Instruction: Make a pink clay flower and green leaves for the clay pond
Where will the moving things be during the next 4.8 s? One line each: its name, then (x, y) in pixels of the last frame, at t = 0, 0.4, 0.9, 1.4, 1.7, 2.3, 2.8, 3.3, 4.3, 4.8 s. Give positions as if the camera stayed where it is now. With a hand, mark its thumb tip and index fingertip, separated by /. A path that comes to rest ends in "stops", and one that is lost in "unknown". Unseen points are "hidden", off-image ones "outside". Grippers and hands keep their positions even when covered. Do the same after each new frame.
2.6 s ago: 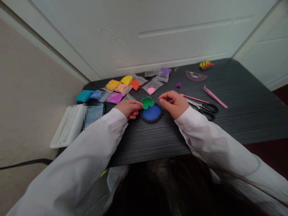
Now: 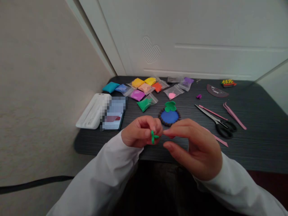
small green clay leaf: (154, 137) (166, 142) (172, 145) (170, 153) (178, 179) (183, 181) (182, 178) (177, 145) (161, 112) (162, 113)
left hand: (154, 136)/(151, 132) (163, 136)/(165, 132) (173, 144)/(172, 140) (170, 161)/(169, 149) (178, 198)/(172, 173) (181, 203)/(182, 179) (182, 199)/(180, 174) (171, 151)/(174, 143) (162, 112)/(163, 111) (163, 112)/(161, 111)
right hand: (169, 147)/(164, 136) (173, 149)/(169, 141) (180, 152)/(173, 144) (183, 159)/(179, 148) (192, 175)/(187, 166) (203, 181)/(189, 173) (199, 187)/(192, 171) (182, 153)/(181, 144) (180, 118)/(175, 115) (174, 120)/(171, 117)

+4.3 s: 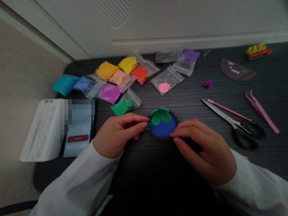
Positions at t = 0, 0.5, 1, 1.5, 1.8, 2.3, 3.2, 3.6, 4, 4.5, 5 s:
small green clay leaf: (148, 127) (150, 128) (153, 130) (153, 128) (154, 127) (152, 126) stops
left hand: (148, 127)/(151, 122) (150, 127)/(148, 123) (152, 129)/(148, 124) (145, 124)/(145, 121) (143, 128)/(148, 118) (143, 128)/(147, 121) (143, 133)/(152, 126) (144, 134)/(153, 126) (147, 129)/(151, 122) (139, 124)/(145, 115) (130, 121)/(135, 113)
right hand: (180, 142)/(170, 137) (170, 141)/(163, 136) (159, 140)/(158, 133) (158, 137)/(157, 132) (159, 135)/(158, 130) (157, 133)/(156, 129) (157, 132)/(157, 128) (157, 133)/(157, 128) (157, 132)/(158, 129) (163, 133)/(162, 131) (218, 104)/(216, 92)

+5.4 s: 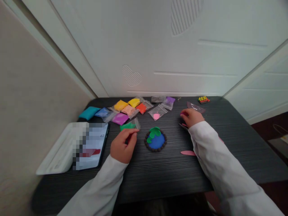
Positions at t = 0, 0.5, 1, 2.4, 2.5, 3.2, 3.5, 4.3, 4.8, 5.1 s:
small purple clay flower: (182, 116) (179, 116) (172, 125) (154, 131) (154, 131) (153, 130) (165, 126) (181, 116) stops
clear bag of pink clay: (158, 113) (158, 113) (158, 113) (158, 113) (158, 113) (158, 113) (158, 113) (158, 113) (157, 113) (159, 107)
left hand: (136, 135)/(138, 131) (136, 131)/(137, 127) (135, 134)/(137, 129) (142, 139)/(145, 134) (142, 139)/(145, 135) (143, 139)/(146, 135) (143, 140)/(145, 136) (142, 139)/(145, 135) (141, 138)/(143, 135) (138, 137)/(140, 133)
right hand: (182, 115)/(181, 114) (180, 116)/(179, 115) (172, 127)/(170, 123) (155, 136)/(155, 132) (156, 135)/(155, 131) (156, 134)/(154, 131) (168, 128)/(166, 125) (177, 112)/(178, 111) (160, 112)/(164, 110) (167, 105)/(168, 107)

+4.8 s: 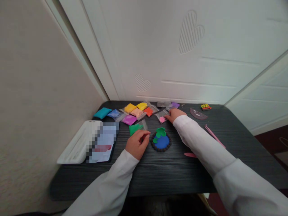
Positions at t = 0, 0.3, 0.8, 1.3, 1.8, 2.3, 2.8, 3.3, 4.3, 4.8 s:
clear bag of pink clay: (163, 116) (165, 111) (169, 166) (153, 171) (155, 174) (154, 176) (154, 175) (152, 170) (154, 175) (165, 175)
left hand: (149, 136)/(151, 134) (147, 135)/(148, 133) (163, 169)/(166, 168) (162, 183)/(160, 177) (164, 186)/(161, 180) (164, 185)/(160, 178) (162, 183)/(160, 179) (162, 181)/(161, 184) (165, 191)/(163, 202) (156, 175)/(155, 164)
right hand: (165, 116)/(169, 115) (172, 109)/(173, 111) (189, 169)/(183, 166) (167, 181)/(165, 181) (166, 192)/(164, 185) (167, 193)/(161, 180) (167, 193)/(160, 180) (165, 182)/(160, 180) (165, 188)/(155, 182) (174, 180)/(164, 167)

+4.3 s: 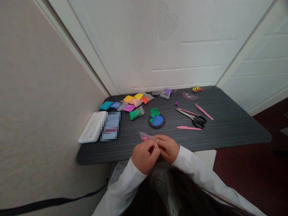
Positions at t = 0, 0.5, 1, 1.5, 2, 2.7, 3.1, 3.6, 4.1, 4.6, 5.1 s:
clear bag of pink clay: (148, 138) (155, 136) (154, 139) (155, 141) stops
left hand: (156, 147)/(155, 154) (149, 138)/(149, 133) (148, 139)/(149, 139) (149, 142)/(147, 141) (148, 140)/(146, 140) (149, 139)/(148, 140) (148, 140)/(147, 139) (152, 140)/(146, 137) (150, 139)/(141, 138) (151, 141)/(144, 138) (155, 141)/(146, 137)
right hand: (157, 147)/(150, 144) (162, 139)/(155, 132) (158, 145)/(149, 136) (155, 147)/(149, 137) (156, 145)/(151, 141) (156, 147)/(151, 140) (154, 148)/(150, 137) (155, 146)/(150, 137) (157, 143)/(153, 140) (157, 145)/(152, 137) (155, 145)/(150, 140)

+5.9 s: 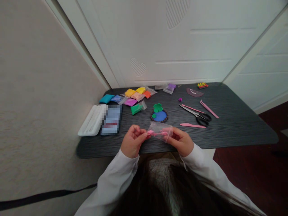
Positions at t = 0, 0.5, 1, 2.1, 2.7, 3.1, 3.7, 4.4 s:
clear bag of pink clay: (160, 131) (158, 135) (143, 128) (149, 130) (160, 128) (158, 129) (161, 132) (159, 135)
small piece of pink clay: (165, 133) (166, 136) (170, 132) (167, 134) (169, 131) hidden hidden (163, 142)
left hand: (149, 134)/(139, 132) (154, 138)/(148, 133) (138, 131)/(134, 127) (141, 132)/(139, 129) (162, 144)/(162, 133) (155, 136)/(157, 133) (159, 136)/(160, 137) (156, 132)/(156, 137)
right hand: (165, 139)/(162, 132) (162, 141)/(159, 138) (171, 134)/(170, 131) (173, 134)/(170, 125) (164, 134)/(165, 134) (165, 138)/(162, 136) (167, 136)/(159, 127) (163, 134)/(160, 132)

